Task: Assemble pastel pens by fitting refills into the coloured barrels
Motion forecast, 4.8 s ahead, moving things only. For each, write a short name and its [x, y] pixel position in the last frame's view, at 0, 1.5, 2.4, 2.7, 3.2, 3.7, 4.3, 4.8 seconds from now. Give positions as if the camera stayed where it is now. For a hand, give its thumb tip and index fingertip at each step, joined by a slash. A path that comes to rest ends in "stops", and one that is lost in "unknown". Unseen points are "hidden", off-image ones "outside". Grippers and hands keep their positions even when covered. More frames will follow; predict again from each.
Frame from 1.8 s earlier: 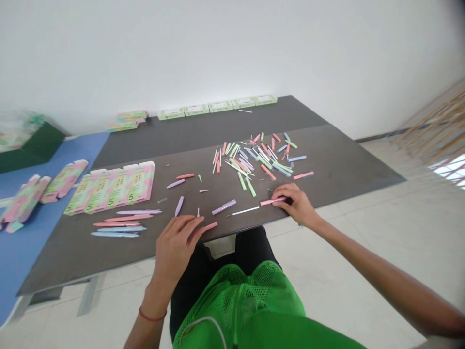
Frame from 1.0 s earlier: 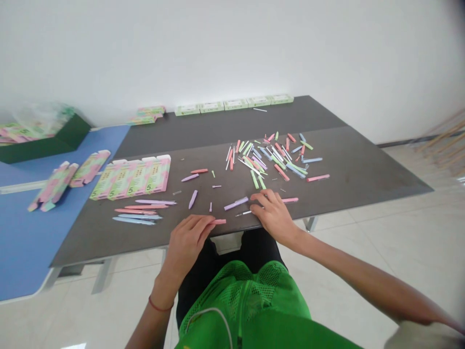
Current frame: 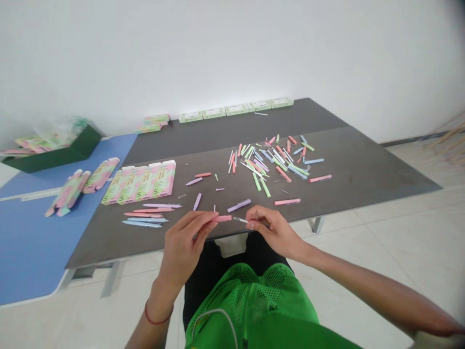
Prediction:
pink pen front barrel: [222, 219] [228, 221] [234, 221] [233, 223] [235, 222] [236, 220] [234, 219] [240, 223]
left hand: [214, 224]/[219, 217] [239, 224]/[242, 218] [241, 225]/[245, 220] [244, 225]/[246, 223] [243, 225]/[247, 221] [242, 223]/[244, 219] [240, 221]/[242, 220] [248, 220]/[240, 231]
right hand: [248, 223]/[248, 225] [236, 212]/[239, 211] [244, 204]/[242, 209] [238, 211]/[238, 214] [239, 209]/[239, 211] [244, 208]/[243, 210] [248, 219]/[248, 209] [244, 212]/[244, 218]

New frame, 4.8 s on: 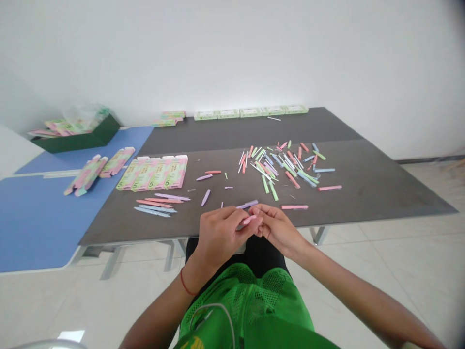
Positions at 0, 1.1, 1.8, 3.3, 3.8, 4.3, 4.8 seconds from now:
pink pen front barrel: [248, 221] [249, 218] [245, 217] [253, 214] [266, 223] [261, 219] [251, 218]
white pen refill: hidden hidden [256, 214] [268, 211] [272, 220] hidden hidden
pink pen rear barrel: [294, 207] [294, 207] [294, 207] [290, 211] [284, 217] [287, 218] [283, 218]
left hand: [257, 219]/[247, 229] [257, 217]/[248, 225] [253, 220]/[256, 220] [257, 215]/[259, 216] [267, 226]/[268, 225] [264, 226]/[263, 218] [258, 220]/[260, 203]
right hand: [253, 210]/[252, 217] [249, 214]/[249, 214] [262, 208]/[258, 206] [290, 212]/[283, 212] [283, 220]/[279, 217] [276, 220]/[271, 220] [271, 219]/[269, 222]

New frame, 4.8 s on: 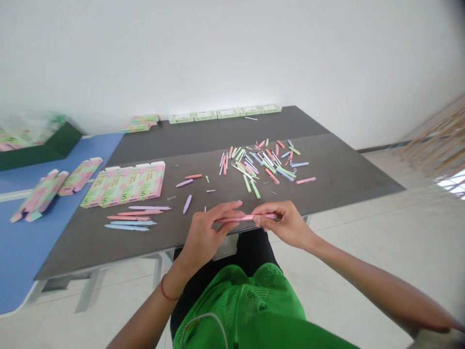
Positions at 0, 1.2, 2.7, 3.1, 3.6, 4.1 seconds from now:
pink pen rear barrel: [263, 216] [264, 218] [250, 225] [245, 225] [245, 226] [244, 218]
left hand: [240, 222]/[241, 204] [233, 221]/[232, 218] [228, 228]/[232, 224] [231, 230]/[229, 244] [227, 221]/[229, 221] [229, 219]/[228, 228]
right hand: [252, 219]/[251, 222] [254, 220]/[251, 222] [244, 223]/[252, 232] [249, 224]/[247, 223] [239, 221]/[253, 233] [242, 220]/[246, 229]

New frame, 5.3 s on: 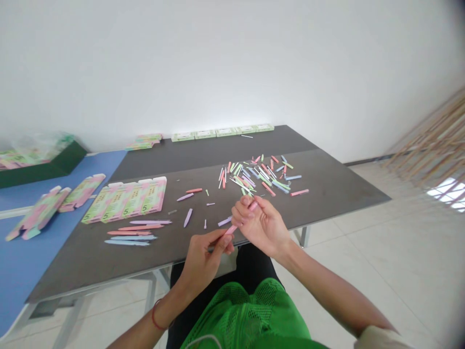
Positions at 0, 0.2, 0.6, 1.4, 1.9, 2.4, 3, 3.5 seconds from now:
pink pen front barrel: [230, 231] [231, 233] [231, 231] [222, 225] [227, 226] [228, 224] [223, 227] [211, 228]
pink pen rear barrel: [249, 209] [250, 212] [249, 210] [240, 218] [240, 226] [247, 220] [240, 224] [257, 215]
left hand: [233, 237]/[234, 249] [232, 240]/[235, 252] [233, 238]/[237, 244] [217, 232]/[219, 228] [225, 227]/[219, 236] [223, 227]/[217, 235] [220, 230]/[215, 236] [205, 233]/[203, 234]
right hand: [252, 194]/[251, 205] [251, 199]/[252, 203] [259, 190]/[250, 206] [244, 215]/[236, 212] [240, 229]/[233, 223] [246, 212]/[243, 222] [244, 223]/[240, 219] [259, 214]/[256, 213]

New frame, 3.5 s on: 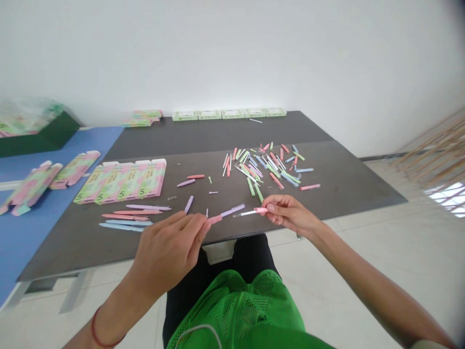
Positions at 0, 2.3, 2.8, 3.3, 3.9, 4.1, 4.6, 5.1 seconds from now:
white pen refill: [248, 213] hidden [242, 232] [247, 220] [246, 219] [246, 218] [246, 218] [240, 221]
pink pen rear barrel: [264, 209] [272, 217] [260, 212] [271, 202] [276, 199] [273, 199] [273, 196] [275, 199]
right hand: [267, 208]/[264, 207] [278, 224]/[272, 224] [266, 217]/[264, 217] [273, 206]/[268, 205] [282, 200]/[273, 204] [280, 202]/[266, 197] [279, 193]/[270, 183] [275, 195]/[276, 189]

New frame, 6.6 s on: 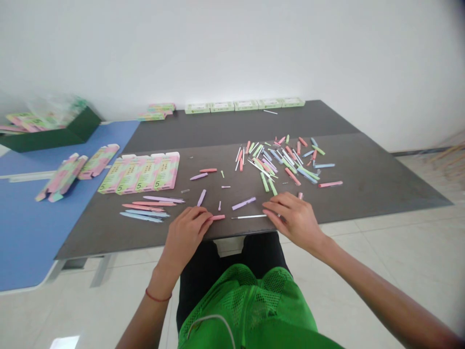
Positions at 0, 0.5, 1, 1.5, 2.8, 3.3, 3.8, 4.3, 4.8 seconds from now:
white pen refill: [250, 217] [244, 217] [245, 213] [246, 212] [256, 208] [258, 216] [257, 217] [252, 220] hidden
left hand: [212, 219]/[212, 219] [236, 219]/[237, 218] [230, 225]/[231, 224] [229, 224]/[231, 223] [232, 218]/[234, 221] [236, 224]/[236, 226] [235, 221]/[237, 222] [241, 225]/[240, 220] [243, 230]/[243, 220]
right hand: [267, 212]/[261, 209] [247, 216]/[248, 219] [251, 212]/[252, 215] [250, 212]/[249, 214] [263, 210]/[261, 214] [269, 218]/[261, 220] [269, 219]/[261, 222] [260, 223]/[250, 222] [242, 231]/[241, 234]

